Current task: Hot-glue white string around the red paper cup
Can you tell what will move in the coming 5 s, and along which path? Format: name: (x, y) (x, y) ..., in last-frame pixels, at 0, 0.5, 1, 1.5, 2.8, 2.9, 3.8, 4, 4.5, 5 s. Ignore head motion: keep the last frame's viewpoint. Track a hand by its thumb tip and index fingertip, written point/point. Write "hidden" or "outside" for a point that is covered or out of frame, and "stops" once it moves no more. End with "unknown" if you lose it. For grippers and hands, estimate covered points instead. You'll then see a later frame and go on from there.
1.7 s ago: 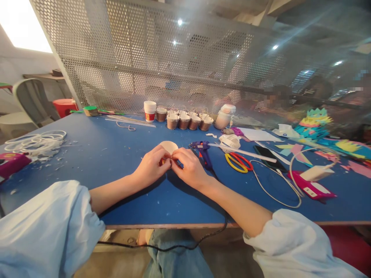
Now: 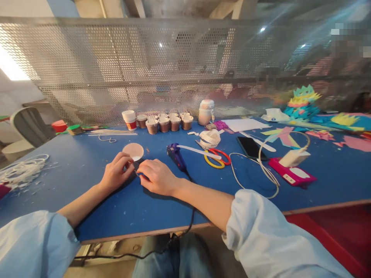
red paper cup: (133, 153) (134, 155) (133, 157) (132, 158) (123, 147) (126, 147) (140, 148) stops
blue hot glue gun: (176, 155) (176, 155) (176, 155) (176, 155) (174, 151) (173, 150) (157, 158) stops
left hand: (132, 164)/(133, 164) (132, 164)/(133, 165) (128, 168)/(130, 167) (126, 167)/(129, 166) (122, 158)/(123, 158) (126, 157)/(126, 156) (137, 152)/(137, 150) (137, 153)/(137, 150) (138, 153)/(138, 153) (139, 153)/(138, 154)
right hand: (141, 176)/(139, 176) (137, 184)/(137, 183) (139, 184)/(140, 184) (142, 184)/(143, 186) (170, 160)/(176, 157) (171, 159)/(174, 156) (152, 163)/(155, 165) (152, 165)/(154, 167) stops

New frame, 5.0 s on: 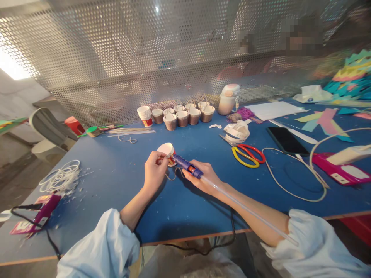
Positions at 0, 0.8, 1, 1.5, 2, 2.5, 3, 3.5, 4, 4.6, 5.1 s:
blue hot glue gun: (188, 167) (189, 166) (191, 163) (192, 163) (191, 164) (193, 162) (198, 153) (204, 149) stops
left hand: (167, 158)/(166, 159) (166, 158)/(165, 159) (166, 158)/(165, 159) (165, 159)/(164, 159) (165, 160)/(164, 159) (165, 159)/(164, 159) (165, 159)/(164, 158) (166, 156)/(165, 156) (169, 158)/(168, 159) (173, 161)/(173, 163) (173, 162)/(174, 165)
right hand: (184, 171)/(187, 173) (184, 171)/(188, 174) (185, 168)/(191, 174) (186, 166)/(192, 173) (186, 168)/(192, 175) (187, 165)/(191, 172) (192, 156)/(194, 164) (201, 154)/(208, 159) (174, 160)/(176, 159) (178, 160)/(179, 164) (180, 159)/(181, 163)

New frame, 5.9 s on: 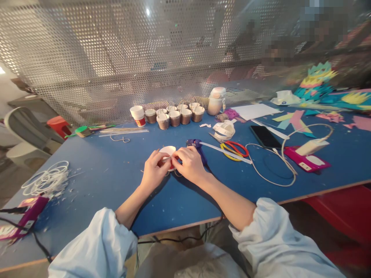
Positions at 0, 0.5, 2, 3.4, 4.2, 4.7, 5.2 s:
blue hot glue gun: (195, 146) (195, 146) (195, 146) (195, 146) (190, 157) (188, 160) (186, 162)
left hand: (170, 160)/(170, 160) (168, 160)/(170, 160) (169, 160)/(170, 162) (164, 156)/(165, 156) stops
right hand: (173, 155)/(174, 160) (174, 155)/(175, 159) (176, 156)/(177, 160) (192, 152)/(197, 154) (185, 162)/(190, 165) (183, 164)/(187, 167) (182, 166)/(185, 167)

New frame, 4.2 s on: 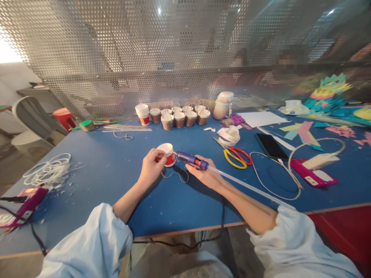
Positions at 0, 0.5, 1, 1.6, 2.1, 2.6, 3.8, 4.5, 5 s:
blue hot glue gun: (192, 161) (190, 164) (188, 165) (192, 161) (193, 159) (194, 160) (202, 152) (201, 156) (200, 158)
right hand: (187, 165)/(192, 168) (185, 167)/(189, 170) (183, 169)/(187, 171) (187, 164)/(191, 168) (187, 163)/(192, 168) (187, 163)/(192, 168) (195, 157)/(198, 166) (194, 161)/(200, 172) (193, 165)/(199, 174)

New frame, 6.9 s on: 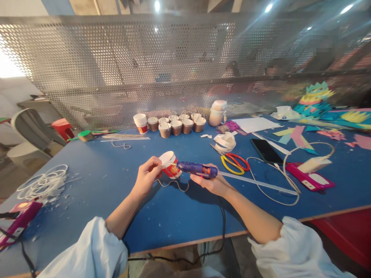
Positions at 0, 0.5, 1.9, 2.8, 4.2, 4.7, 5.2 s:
red paper cup: (170, 165) (171, 165) (162, 159) (164, 161) (166, 169) (165, 164) (169, 165)
blue hot glue gun: (197, 169) (197, 167) (199, 160) stops
left hand: (163, 165)/(162, 171) (164, 166)/(163, 171) (159, 162)/(160, 163) (164, 165)/(167, 166) stops
right hand: (190, 175)/(196, 182) (189, 173)/(196, 180) (203, 164)/(209, 169) (172, 164)/(171, 167) (175, 162)/(175, 165) stops

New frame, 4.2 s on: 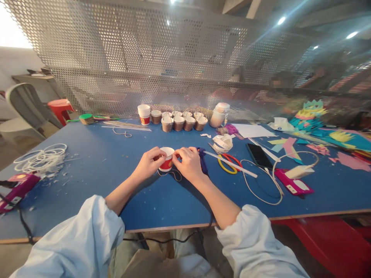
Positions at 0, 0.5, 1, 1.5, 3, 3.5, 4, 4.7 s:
red paper cup: (166, 159) (166, 154) (170, 155) (171, 152) (169, 151) (170, 153) stops
piece of white string: (172, 173) (171, 172) (172, 172) (171, 172) (164, 173) (170, 172) stops
right hand: (175, 154)/(175, 157) (177, 154)/(176, 156) (176, 155)/(176, 156) (176, 159)/(174, 161) (172, 164)/(168, 161) (174, 157)/(174, 159) (177, 155)/(176, 159) (176, 156)/(174, 154)

